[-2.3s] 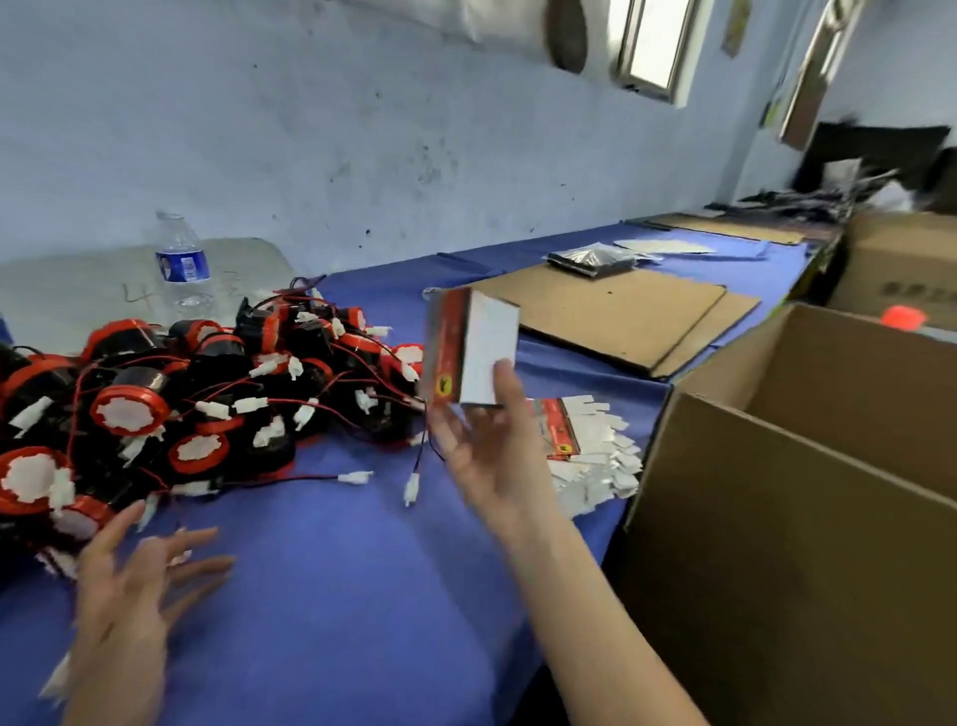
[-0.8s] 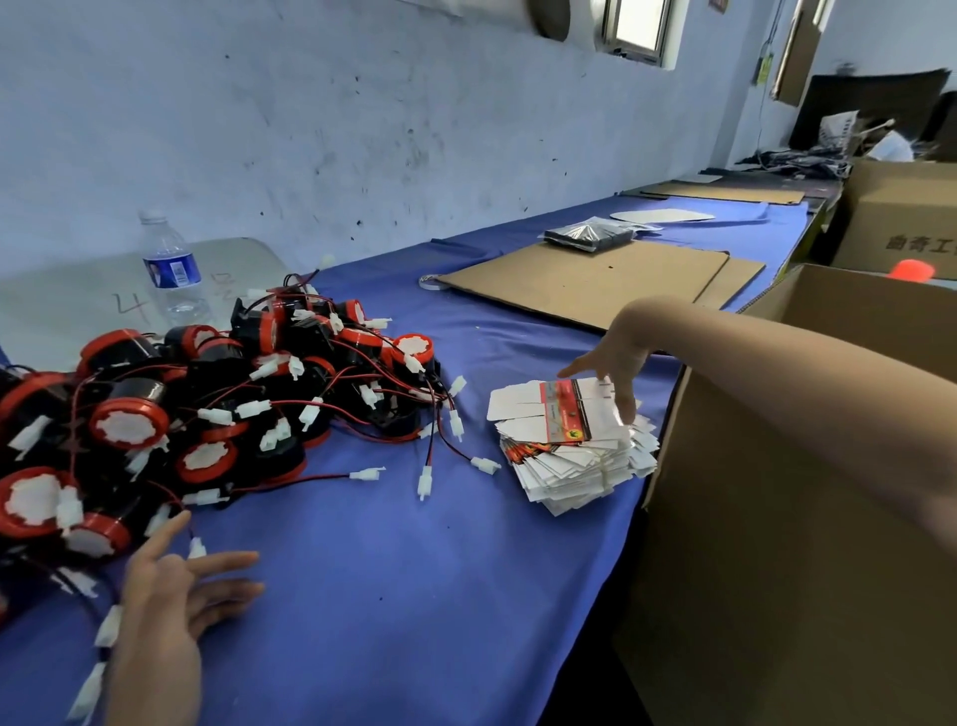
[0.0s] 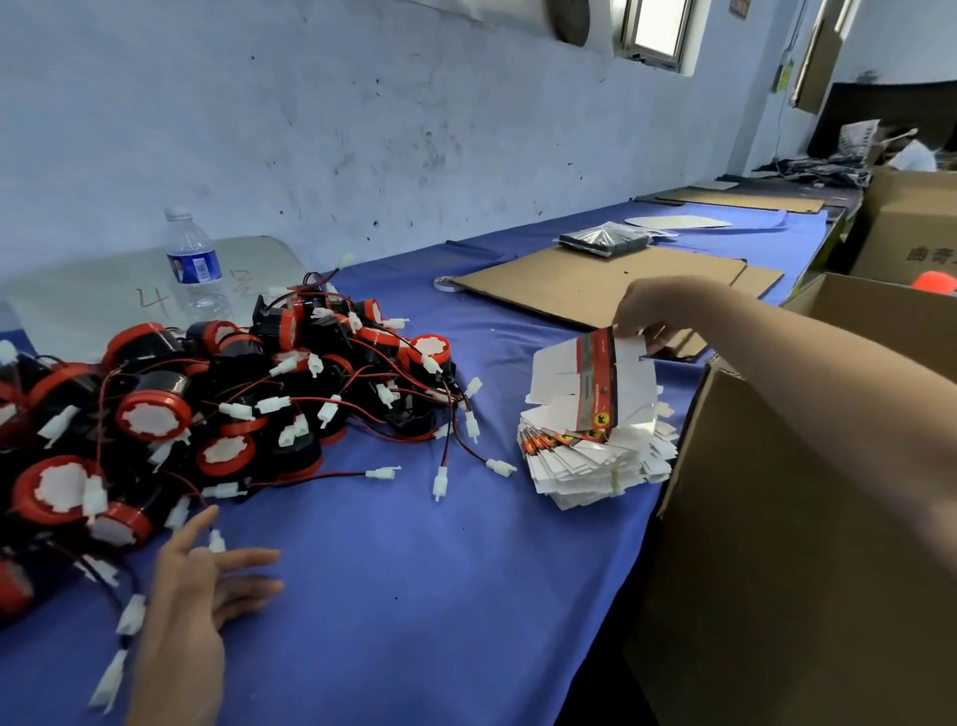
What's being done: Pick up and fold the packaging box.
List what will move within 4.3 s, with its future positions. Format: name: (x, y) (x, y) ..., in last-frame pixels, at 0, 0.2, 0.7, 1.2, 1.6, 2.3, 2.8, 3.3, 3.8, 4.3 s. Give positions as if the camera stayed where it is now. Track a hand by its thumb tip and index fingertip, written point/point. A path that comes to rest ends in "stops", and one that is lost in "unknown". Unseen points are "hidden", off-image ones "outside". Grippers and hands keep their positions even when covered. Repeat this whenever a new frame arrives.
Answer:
red and white packaging box: (595, 385) (594, 378) (488, 310) (214, 493) (200, 508) (190, 520) (208, 490) (217, 545) (207, 500) (158, 502)
left hand: (211, 542)/(216, 495) (215, 530)/(218, 496) (248, 549)/(252, 505) (205, 546)/(238, 525) (205, 536)/(218, 556) (201, 552)/(219, 561) (251, 561)/(230, 513) (259, 546)/(182, 513) (222, 546)/(156, 515) (203, 528)/(112, 493)
right hand: (622, 335)/(628, 333) (599, 325)/(604, 323) (537, 240)/(514, 246) (303, 446)/(286, 411) (270, 482)/(268, 449) (261, 490)/(235, 442) (285, 480)/(252, 444) (255, 521)/(252, 517) (245, 536)/(275, 483) (212, 558)/(224, 453)

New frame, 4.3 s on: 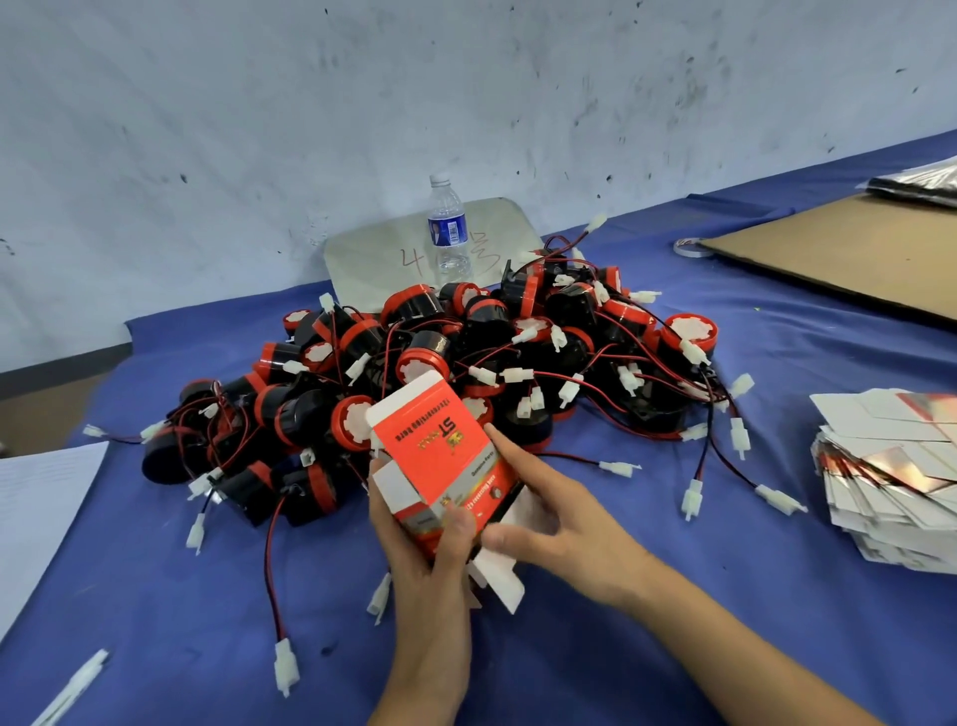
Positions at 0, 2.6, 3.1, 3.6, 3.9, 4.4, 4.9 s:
red and white packaging box: (446, 472) hidden hidden (506, 473) (491, 502) (487, 509) (498, 526)

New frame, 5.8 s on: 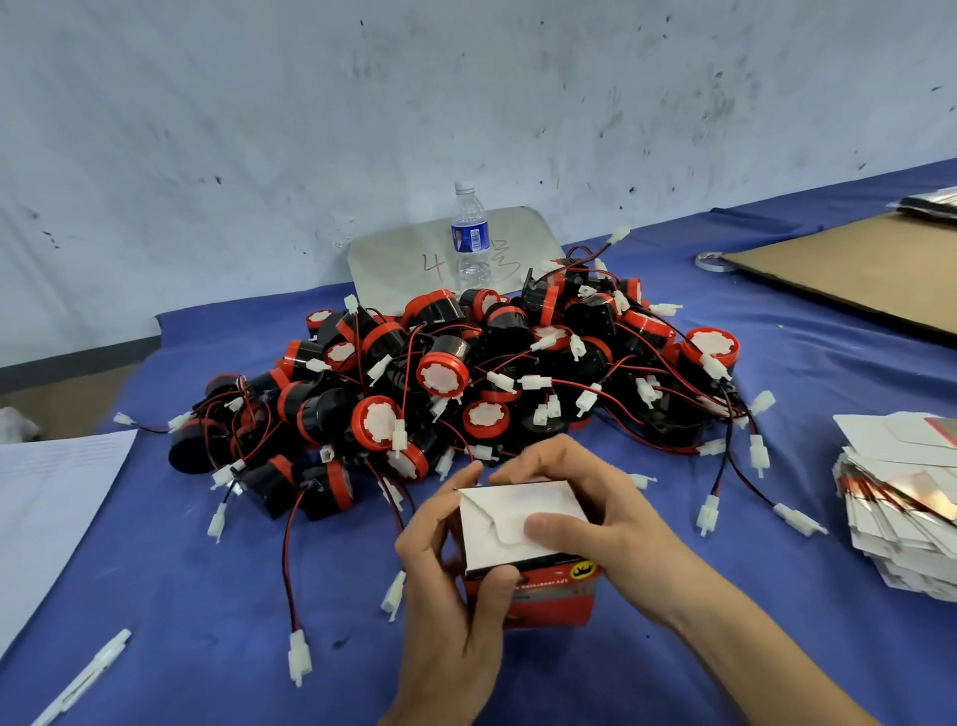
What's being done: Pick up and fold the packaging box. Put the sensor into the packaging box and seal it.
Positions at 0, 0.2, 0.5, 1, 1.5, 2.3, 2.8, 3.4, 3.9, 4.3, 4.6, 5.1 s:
red and white packaging box: (526, 551) (542, 556) (550, 557) (555, 553) (496, 515) (520, 531) (546, 509) (546, 509) (499, 554) (509, 526) (514, 530) (526, 519)
black and red wired sensor: (673, 424) (673, 424) (673, 424) (673, 424) (673, 424) (609, 393) (570, 500) (540, 553) (522, 496) (512, 525) (517, 529) (521, 524)
left hand: (507, 553)/(463, 478) (528, 563)/(468, 458) (549, 586)/(495, 463) (548, 581)/(497, 466) (489, 503)/(454, 460) (554, 567)/(427, 445) (561, 558)/(462, 450) (585, 580)/(515, 480) (563, 549)/(437, 438) (566, 581)/(469, 463) (562, 568)/(460, 460) (542, 556)/(506, 468)
right hand: (521, 521)/(507, 488) (536, 532)/(506, 467) (531, 538)/(508, 496) (545, 519)/(509, 470) (498, 579)/(464, 526) (657, 400)/(664, 334) (569, 460)/(552, 458) (585, 445)/(608, 481) (511, 528)/(523, 444) (519, 511)/(522, 514) (528, 507)/(538, 532) (586, 442)/(593, 393)

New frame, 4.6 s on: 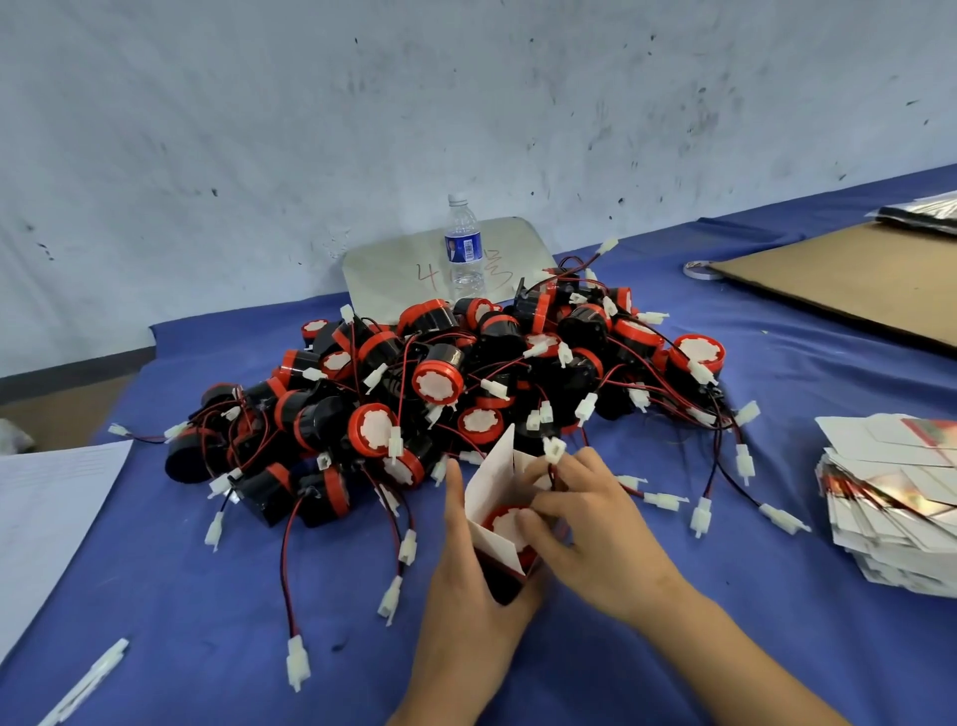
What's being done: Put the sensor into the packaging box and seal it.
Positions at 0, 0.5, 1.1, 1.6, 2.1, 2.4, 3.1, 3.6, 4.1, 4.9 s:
red and white packaging box: (508, 531) (520, 521) (525, 523) (518, 523) (509, 507) (503, 508) (550, 533) (548, 530) (526, 531) (530, 533)
left hand: (556, 569)/(456, 464) (537, 558)/(500, 471) (543, 564)/(498, 471) (544, 558)/(489, 465) (526, 544)/(504, 476) (499, 540)/(515, 496) (590, 584)/(570, 531) (550, 559)/(556, 525) (487, 526)/(489, 502) (479, 538)/(499, 534)
right hand: (523, 510)/(533, 534) (577, 445)/(582, 397) (556, 460)/(533, 430) (544, 482)/(542, 477) (512, 497)/(512, 503) (526, 495)/(524, 516) (588, 429)/(584, 452) (538, 475)/(515, 457) (506, 519)/(480, 490) (527, 536)/(490, 510)

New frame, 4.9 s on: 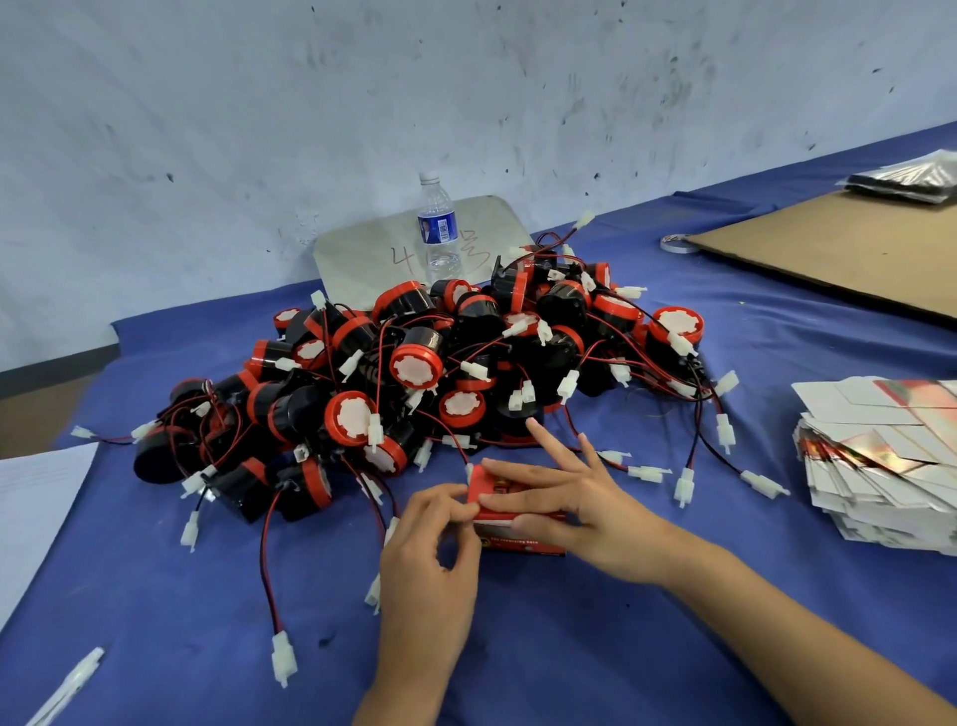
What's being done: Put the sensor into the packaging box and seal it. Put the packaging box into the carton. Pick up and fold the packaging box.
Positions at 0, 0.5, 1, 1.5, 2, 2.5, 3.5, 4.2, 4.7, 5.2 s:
red and white packaging box: (516, 513) (528, 511) (539, 510) outside hidden hidden hidden hidden hidden hidden
red and white packaging box: (890, 410) (890, 410) (890, 410) (890, 410) (890, 410) outside (895, 315) (463, 455) (499, 501) (475, 506)
left hand: (465, 522)/(484, 516) (531, 554)/(514, 474) (543, 545)/(500, 464) (497, 525)/(468, 454) (499, 524)/(476, 464) (502, 522)/(487, 465) (576, 547)/(489, 441) (468, 503)/(352, 442) (435, 488)/(386, 435) (360, 483)/(432, 449)
right hand: (513, 517)/(474, 493) (547, 479)/(520, 461) (513, 548)/(548, 484) outside (781, 411)/(824, 360) (829, 423)/(898, 398) (714, 287)/(748, 256) (518, 451)/(475, 462) (510, 443)/(489, 403) (492, 492)/(468, 415)

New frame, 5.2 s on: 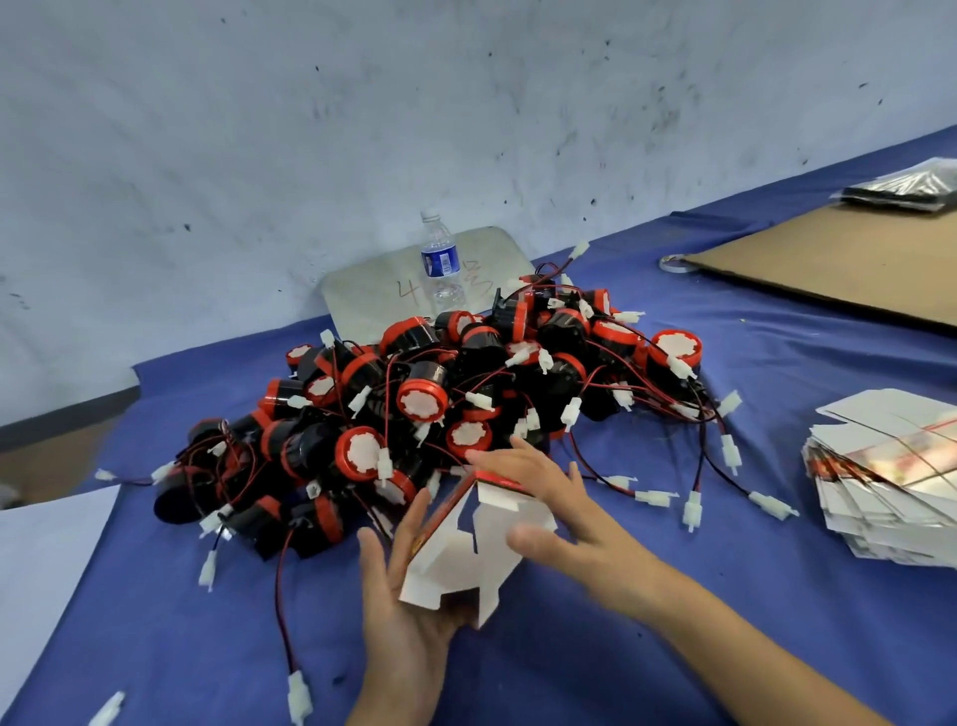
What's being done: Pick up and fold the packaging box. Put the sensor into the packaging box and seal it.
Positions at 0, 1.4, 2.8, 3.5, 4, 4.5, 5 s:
red and white packaging box: (476, 542) (509, 524) (518, 584) (535, 585) (537, 572) (505, 468) (490, 537)
left hand: (369, 520)/(438, 482) (471, 545)/(463, 506) (485, 572)/(467, 529) (515, 581)/(468, 479) (559, 595)/(479, 471) (428, 546)/(400, 470) (404, 516)/(406, 481)
right hand: (495, 525)/(470, 449) (549, 475)/(537, 424) (521, 492)/(503, 520) (529, 535)/(478, 474) (531, 509)/(487, 463) (520, 534)/(492, 449) (490, 533)/(485, 492)

